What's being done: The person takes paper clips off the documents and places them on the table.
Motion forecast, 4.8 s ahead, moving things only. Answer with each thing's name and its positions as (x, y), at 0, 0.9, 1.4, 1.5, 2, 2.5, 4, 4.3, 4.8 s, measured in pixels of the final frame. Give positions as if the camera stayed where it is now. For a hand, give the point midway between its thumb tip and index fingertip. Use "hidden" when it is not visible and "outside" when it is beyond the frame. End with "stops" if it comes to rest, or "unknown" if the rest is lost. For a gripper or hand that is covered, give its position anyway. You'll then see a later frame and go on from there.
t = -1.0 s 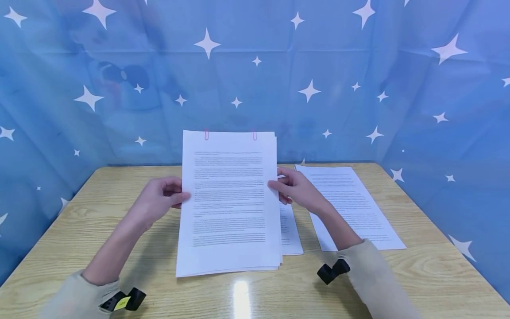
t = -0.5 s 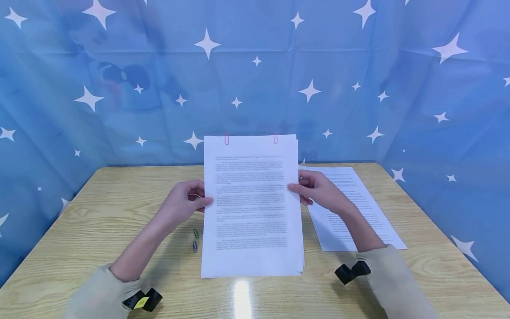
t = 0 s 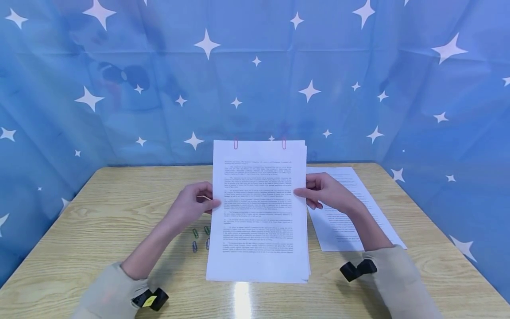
stack of printed white papers: (259, 209) (262, 214) (262, 218) (262, 219) (262, 220) (261, 221) (263, 216) stops
pink paper clip: (236, 144) (232, 154) (229, 163) (229, 164) (228, 167) (227, 164) (200, 182) (198, 193) (197, 207)
pink paper clip: (284, 144) (284, 149) stops
left hand: (225, 202) (226, 171) (232, 160) (233, 160) (233, 163) (232, 159) (205, 178) (203, 189) (201, 203)

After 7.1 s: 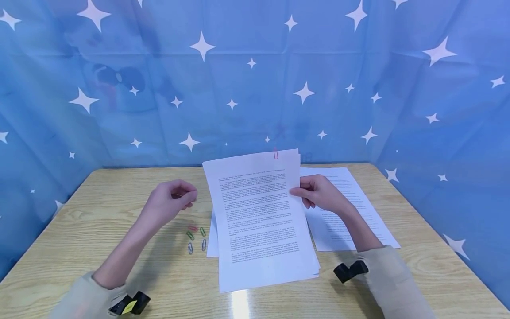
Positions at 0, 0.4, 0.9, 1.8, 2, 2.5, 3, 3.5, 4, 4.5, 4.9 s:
pink paper clip: (276, 154) (276, 155) (275, 156) (273, 157) (273, 158) (273, 164) (272, 163) (273, 163) (272, 159) (260, 162) (245, 168)
left hand: (202, 194) (215, 183) (234, 169) (266, 157) (272, 157) (280, 160) (280, 161) (280, 159) (279, 157) (266, 158) (251, 164)

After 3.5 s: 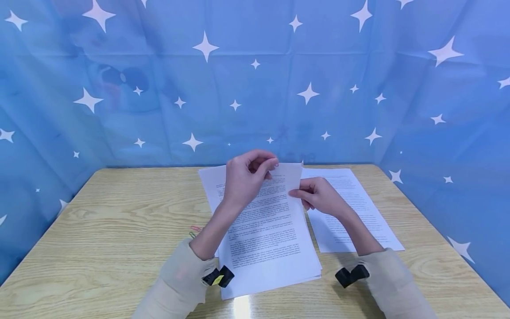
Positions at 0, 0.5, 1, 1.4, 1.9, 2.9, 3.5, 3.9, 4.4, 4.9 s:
pink paper clip: (277, 165) (276, 161) (264, 163) (249, 169) (229, 180) (209, 204) (201, 219) (201, 227) (202, 237) (203, 239)
left hand: (284, 160) (283, 159) (270, 159) (255, 165) (235, 176) (214, 201) (207, 214) (206, 223) (206, 231) (206, 220)

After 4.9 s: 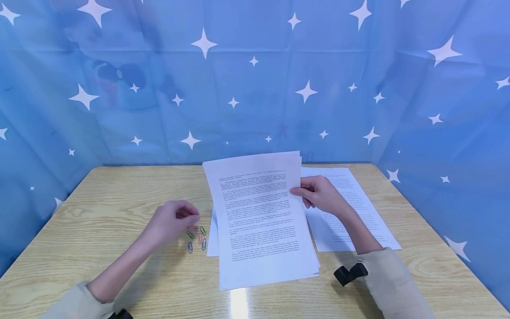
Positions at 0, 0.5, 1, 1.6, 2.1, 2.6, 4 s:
stack of printed white papers: (258, 218) (260, 216) (260, 214) (263, 203) (255, 189) (248, 183) (185, 176)
left hand: (203, 219) (209, 197) (221, 189) (229, 193) (223, 184) (216, 176) (152, 157)
right hand: (297, 193) (299, 191) (299, 188) (302, 182) (302, 182) (296, 185) (234, 179)

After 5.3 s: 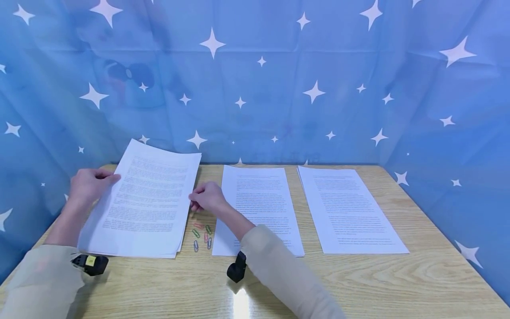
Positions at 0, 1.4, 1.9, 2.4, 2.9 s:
left hand: (121, 176) (115, 193) (127, 182) (155, 174) (180, 176)
right hand: (195, 198) (196, 201) (204, 192) (220, 189) (243, 188)

